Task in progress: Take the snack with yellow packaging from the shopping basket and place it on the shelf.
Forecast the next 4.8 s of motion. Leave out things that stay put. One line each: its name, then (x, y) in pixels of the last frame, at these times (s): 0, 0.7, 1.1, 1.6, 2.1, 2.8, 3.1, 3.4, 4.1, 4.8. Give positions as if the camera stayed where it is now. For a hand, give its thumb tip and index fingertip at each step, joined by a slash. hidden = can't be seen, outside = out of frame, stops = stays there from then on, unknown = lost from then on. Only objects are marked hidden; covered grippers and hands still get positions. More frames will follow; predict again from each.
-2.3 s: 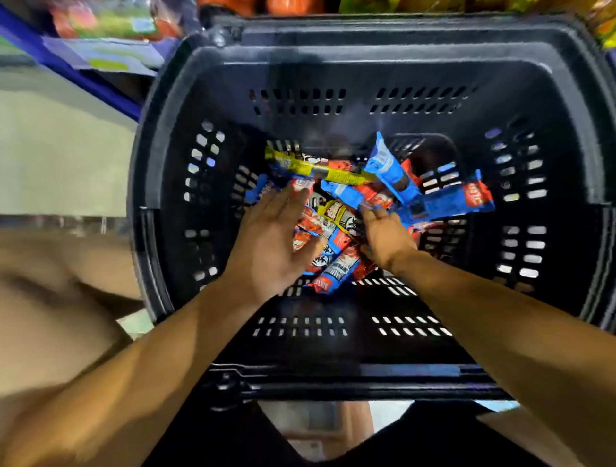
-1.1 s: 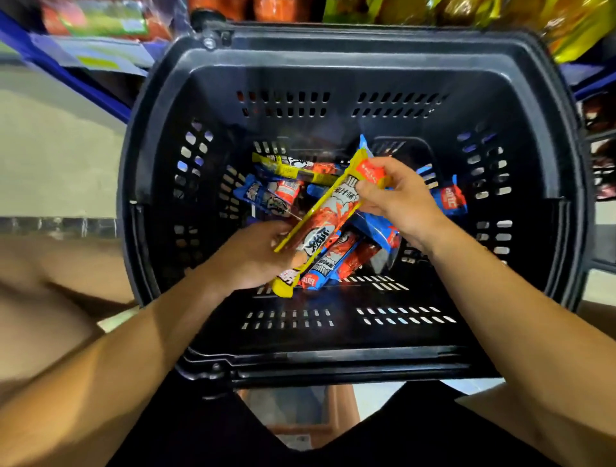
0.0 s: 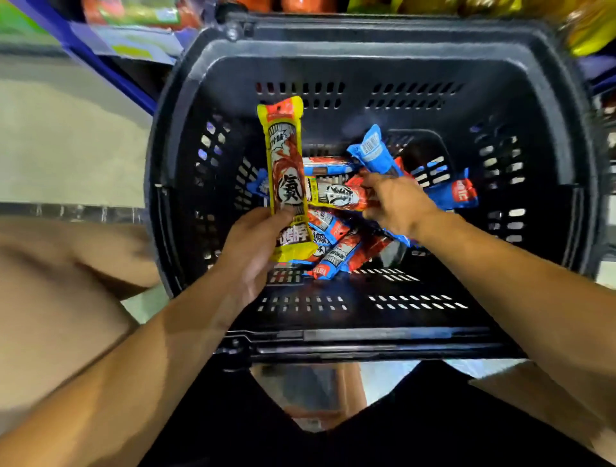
yellow snack stick pack: (287, 181) (347, 232) (333, 202) (353, 193) (294, 52) hidden hidden hidden hidden hidden
yellow snack stick pack: (332, 195) (384, 261) (411, 227) (414, 203) outside hidden hidden hidden hidden hidden
left hand: (292, 210)/(298, 212) (328, 289)/(346, 272) (320, 267)/(342, 260) (337, 274)/(358, 257) (287, 201)/(317, 173) unknown
right hand: (366, 210)/(364, 184) (407, 256)/(390, 220) (467, 239)/(530, 154) (338, 244)/(337, 237) outside/(612, 209) unknown

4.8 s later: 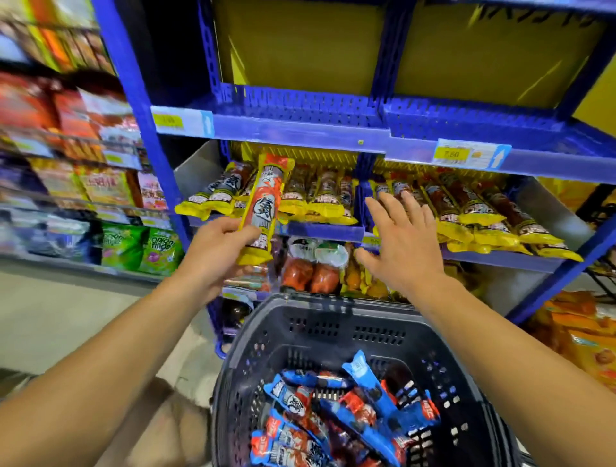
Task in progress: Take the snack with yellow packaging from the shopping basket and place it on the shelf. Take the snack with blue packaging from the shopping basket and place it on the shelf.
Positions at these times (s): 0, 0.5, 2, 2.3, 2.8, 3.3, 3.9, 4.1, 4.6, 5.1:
yellow snack stick pack: (263, 207) (274, 184) (269, 182) stops
blue snack stick pack: (371, 383) (371, 383) (371, 383) (371, 383) (371, 383) (344, 397) (351, 410) (369, 422) (351, 409) (342, 411)
left hand: (259, 229)/(261, 232) (268, 180)/(254, 200) (324, 340)/(319, 294) (321, 392)/(317, 351) (323, 412)/(321, 378) (322, 397)/(315, 362) (343, 410)/(346, 387) (339, 436)/(364, 412) (340, 430)/(348, 412) (338, 424)/(345, 410)
right hand: (354, 245)/(372, 195) (341, 241)/(361, 195) (353, 341)/(365, 293) (372, 399)/(383, 355) (362, 393)/(376, 370) (350, 395)/(349, 376) (376, 389)/(370, 409) (372, 387)/(366, 394) (351, 394)/(349, 382) (405, 411)/(433, 392)

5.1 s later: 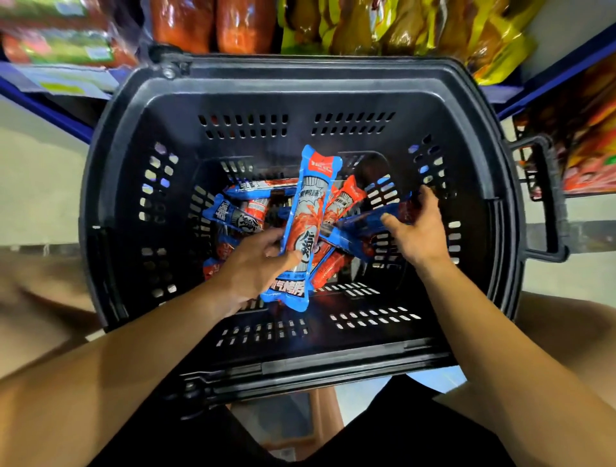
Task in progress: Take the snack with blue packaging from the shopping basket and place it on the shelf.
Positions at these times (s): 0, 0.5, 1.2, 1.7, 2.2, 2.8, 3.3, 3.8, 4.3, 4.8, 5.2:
blue snack stick pack: (304, 229) (298, 225) (284, 201) (272, 198) (256, 203) (59, 145) hidden hidden hidden hidden hidden
blue snack stick pack: (377, 220) (361, 228) (377, 200) (367, 202) (356, 226) (376, 208) hidden hidden hidden hidden hidden
left hand: (301, 254)/(308, 237) (294, 247)/(300, 234) (285, 241)/(291, 223) (266, 230)/(280, 223) (250, 239)/(269, 232) (70, 296)/(100, 251) unknown
right hand: (383, 216)/(420, 187) (374, 225)/(384, 203) (375, 214)/(377, 185) (418, 156)/(409, 178) (397, 174)/(384, 195) (306, 268)/(336, 225) unknown

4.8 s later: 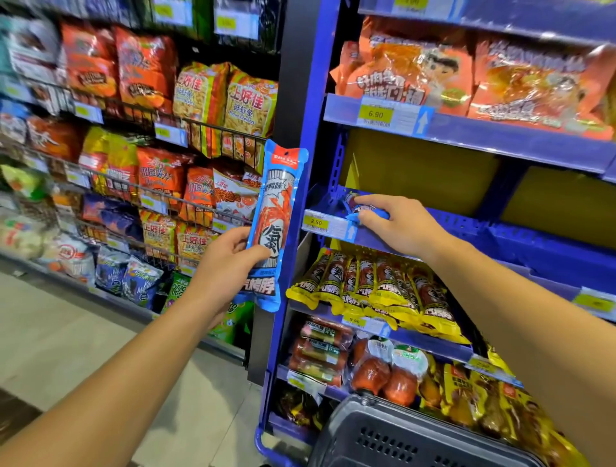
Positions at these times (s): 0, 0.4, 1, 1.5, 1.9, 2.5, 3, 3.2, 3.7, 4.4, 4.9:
blue snack stick pack: (274, 224) (266, 222) (264, 231) (363, 227) (392, 220) (394, 215) (391, 212) (392, 213) (384, 212) (367, 212) (366, 212)
blue snack stick pack: (361, 208) (331, 204) (331, 200) (368, 206) (368, 206) (368, 206) (368, 206) (368, 206) (368, 206) (348, 201) (349, 200)
left hand: (265, 252)/(271, 239) (259, 249)/(264, 235) (264, 266)/(264, 245) (348, 238)/(337, 222) (405, 203)/(394, 207) (403, 233)/(395, 215) (396, 223)/(391, 207) (398, 230)/(391, 207) (327, 223)/(324, 190) (325, 208)/(330, 193) (330, 207)/(335, 195)
right hand: (360, 210)/(355, 197) (330, 199)/(333, 189) (338, 215)/(354, 187) (413, 274)/(430, 230) (413, 274)/(430, 230) (416, 273)/(430, 231) (416, 273)/(429, 231) (416, 272)/(429, 232) (403, 248)/(420, 207) (375, 222)/(374, 199) (370, 227)/(375, 199)

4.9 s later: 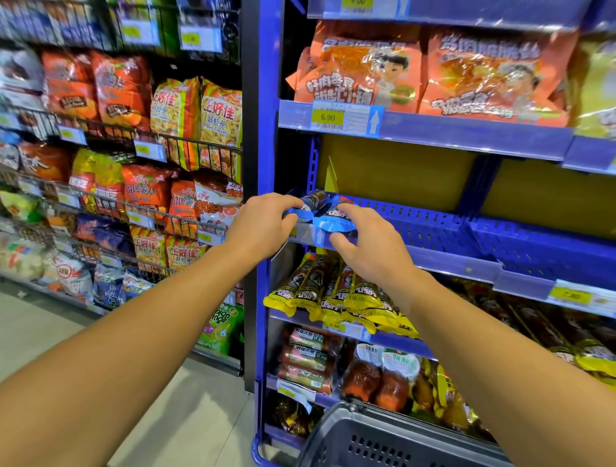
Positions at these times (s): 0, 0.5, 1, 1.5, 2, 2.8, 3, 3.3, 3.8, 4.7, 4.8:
left hand: (293, 213)/(300, 200) (305, 227)/(303, 197) (403, 434)/(393, 387) outside outside outside outside outside outside outside outside
right hand: (334, 230)/(340, 202) (346, 246)/(362, 203) (414, 462)/(418, 396) outside outside outside outside outside outside outside outside

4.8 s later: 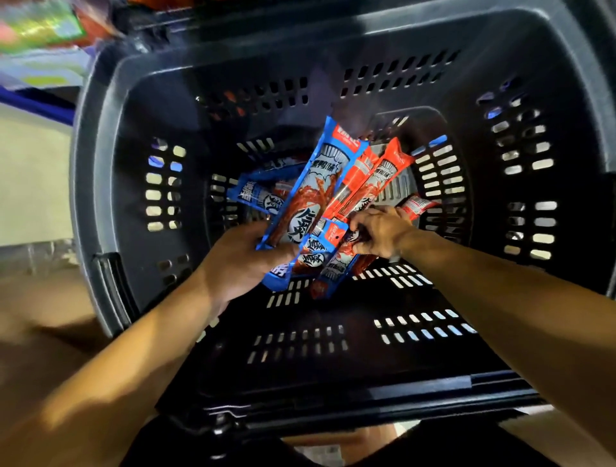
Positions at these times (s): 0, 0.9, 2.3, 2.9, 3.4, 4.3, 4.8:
blue snack stick pack: (309, 200) (313, 184) hidden hidden hidden hidden hidden
blue snack stick pack: (339, 262) (391, 213) hidden hidden hidden hidden hidden
right hand: (353, 251)/(351, 229) (381, 228)/(394, 208) unknown

